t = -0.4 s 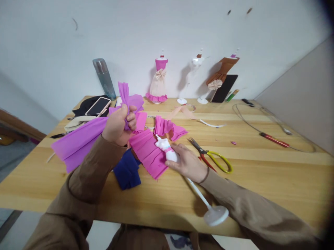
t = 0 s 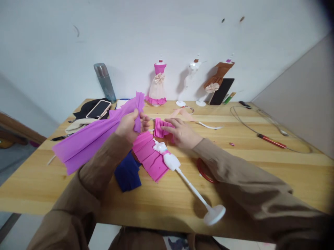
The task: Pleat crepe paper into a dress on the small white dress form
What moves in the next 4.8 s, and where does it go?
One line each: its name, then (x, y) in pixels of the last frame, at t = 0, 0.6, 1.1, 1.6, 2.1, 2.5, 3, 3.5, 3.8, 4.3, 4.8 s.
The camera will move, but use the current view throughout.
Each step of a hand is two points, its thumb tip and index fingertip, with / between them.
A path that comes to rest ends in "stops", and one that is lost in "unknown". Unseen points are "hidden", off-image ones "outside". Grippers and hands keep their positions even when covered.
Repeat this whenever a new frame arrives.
purple pleated crepe paper fan: (139, 108) (137, 110) (136, 109) (143, 99) (155, 102) (147, 104) (160, 113) (159, 110) (158, 108) (157, 105) (153, 104)
pink pleated crepe paper piece: (162, 129) (163, 138) (174, 139) stops
white tape roll: (150, 125) (150, 125) (152, 124) (161, 118) (165, 119) (167, 120) (169, 124) (172, 117) (171, 121) (171, 124) (173, 123)
left hand: (138, 110)/(142, 115) (137, 114)/(137, 119) (135, 114)/(137, 118) (142, 109)/(146, 117) (152, 115)/(154, 120) (150, 109)/(148, 121) (159, 125)/(156, 130) (165, 123)/(157, 129) (166, 121)/(158, 126) (165, 119)/(164, 121) (162, 115)/(163, 117)
right hand: (171, 137)/(161, 129) (166, 139)/(167, 138) (157, 129)/(155, 131) (169, 128)/(171, 128) (169, 128)/(171, 133) (173, 127)/(171, 130) (175, 128)/(172, 132) (176, 124)/(172, 127) (175, 124)/(172, 126) (175, 125)/(175, 126) (198, 113)/(196, 113)

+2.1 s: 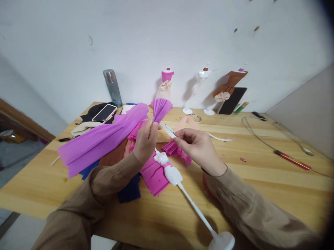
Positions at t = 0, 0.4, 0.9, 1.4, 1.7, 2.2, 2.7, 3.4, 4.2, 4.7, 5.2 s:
purple pleated crepe paper fan: (160, 110) (151, 112) (164, 122) (164, 119) (163, 117) (161, 114) (158, 113) (153, 110) (152, 112) (152, 116) (148, 112)
white tape roll: (169, 131) (171, 131) (173, 137) (177, 129) (176, 134) (176, 137) (177, 137) (172, 131) (169, 131) (167, 131) (163, 126)
red and yellow handled scissors: (207, 183) (207, 183) (207, 183) (207, 183) (207, 183) (207, 183) (207, 183) (215, 176) (236, 169) (212, 158) (184, 153)
left hand: (156, 123)/(158, 129) (155, 117)/(152, 129) (163, 134)/(159, 140) (169, 133)/(160, 139) (170, 131)/(161, 137) (169, 129)/(168, 131) (167, 126)/(167, 127) (162, 124)/(163, 122) (162, 124)/(159, 126) (161, 126)/(162, 125) (157, 122)/(156, 121)
right hand: (174, 139)/(175, 144) (177, 138)/(175, 140) (180, 139)/(176, 143) (181, 135)/(177, 137) (179, 135)/(176, 137) (180, 136)/(179, 136) (206, 126)/(203, 124) (214, 176)/(212, 162) (235, 161)/(227, 156) (216, 143)/(194, 158) (191, 140)/(167, 151)

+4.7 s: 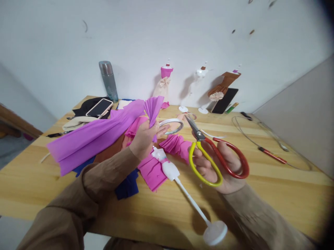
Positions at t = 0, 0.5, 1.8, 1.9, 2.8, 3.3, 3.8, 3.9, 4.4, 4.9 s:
small white dress form with pink waistband: (171, 171) (171, 171) (171, 171) (171, 171) (171, 171) (171, 171) (171, 171) (171, 171) (170, 170) (187, 144)
purple pleated crepe paper fan: (153, 111) (148, 108) (153, 111) (154, 112) (158, 109) (163, 113) (150, 102) (149, 102) (153, 105) (157, 105)
white tape roll: (170, 126) (166, 122) (167, 123) (169, 124) (176, 131) (192, 139) (191, 130) stops
red and yellow handled scissors: (214, 153) (185, 147) (191, 141) (192, 144) (221, 167) stops
short white strip of tape: hidden hidden hidden hidden hidden (178, 127) (166, 114) (166, 114) (168, 117) (169, 120)
left hand: (161, 122)/(162, 121) (158, 118)/(157, 116) (159, 122)/(163, 120) (162, 122)/(166, 120) (167, 122)/(171, 112) (173, 127)/(179, 126) (159, 115)/(163, 112) (158, 114)/(162, 114) (161, 118)/(166, 119) (165, 119)/(167, 126)
right hand: (216, 139)/(194, 153) (194, 136)/(168, 147) (190, 129)/(178, 139) (185, 130)/(178, 140) (219, 165)/(220, 167) (197, 143)/(193, 140) (196, 137)/(193, 138) (198, 138)/(193, 138) (171, 168)/(170, 161) (178, 147)/(182, 143)

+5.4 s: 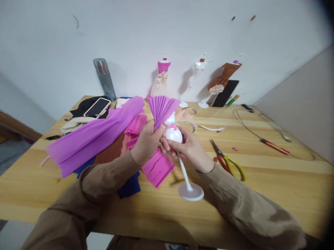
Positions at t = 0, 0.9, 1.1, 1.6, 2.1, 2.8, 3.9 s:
small white dress form with pink waistband: (174, 138) (176, 141) (180, 143) (179, 142) (197, 140) (184, 147) (182, 140)
purple pleated crepe paper fan: (162, 111) (165, 112) (167, 114) (174, 114) (164, 113) (165, 111) hidden
left hand: (165, 125)/(163, 129) (169, 126)/(164, 131) (171, 128)/(166, 133) (172, 129)/(166, 133) (168, 125)/(163, 131) (173, 125)/(171, 133) unknown
right hand: (165, 140)/(169, 133) (175, 124)/(167, 137) (177, 122)/(168, 141) (187, 119)/(168, 141) (200, 113)/(179, 135) (183, 127)/(178, 135) (189, 123)/(181, 132)

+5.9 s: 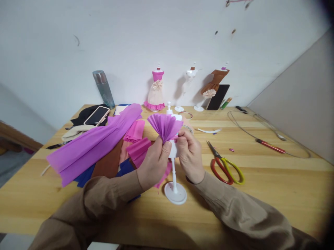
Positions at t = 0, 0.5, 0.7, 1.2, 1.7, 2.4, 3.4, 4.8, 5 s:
small white dress form with pink waistband: (173, 150) (172, 150) (171, 152) (171, 153) (173, 153) (181, 160) (170, 151) stops
purple pleated crepe paper fan: (165, 127) (163, 127) (164, 128) (162, 128) (164, 127) (173, 129) (167, 124) (165, 123) (167, 125)
left hand: (169, 142)/(166, 151) (168, 141)/(165, 150) (169, 141)/(167, 150) (168, 142)/(165, 151) (175, 140)/(171, 149) (182, 146)/(178, 153) (169, 139)/(166, 143) (168, 138)/(163, 144) (169, 140)/(164, 147)
right hand: (178, 134)/(172, 140) (178, 136)/(170, 140) (177, 139)/(169, 140) (175, 137)/(171, 143) (176, 137)/(179, 144) (187, 141)/(182, 147) (165, 138)/(171, 143) (169, 140)/(169, 139) (168, 139)/(170, 139)

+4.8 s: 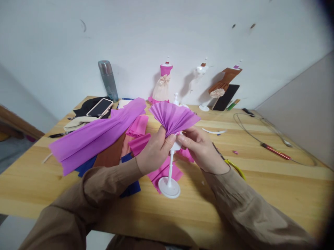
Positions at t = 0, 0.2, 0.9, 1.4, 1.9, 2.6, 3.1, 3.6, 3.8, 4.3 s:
purple pleated crepe paper fan: (172, 118) (175, 120) (177, 121) (178, 121) (178, 123) (179, 123) (180, 124) (172, 121) stops
left hand: (174, 134)/(168, 140) (175, 136)/(169, 143) (177, 136)/(170, 144) (170, 131)/(166, 144) (171, 131)/(168, 145) (177, 142)/(174, 145) (177, 141)/(171, 146) (171, 138)/(171, 140) (173, 138)/(169, 143) (173, 138)/(170, 143)
right hand: (176, 136)/(175, 135) (175, 135)/(176, 135) (173, 136)/(173, 135) (171, 136)/(175, 140) (170, 139)/(171, 135) (190, 126)/(189, 110) (183, 127)/(190, 128) (169, 137)/(172, 136) (170, 135)/(171, 138) (172, 135)/(172, 132)

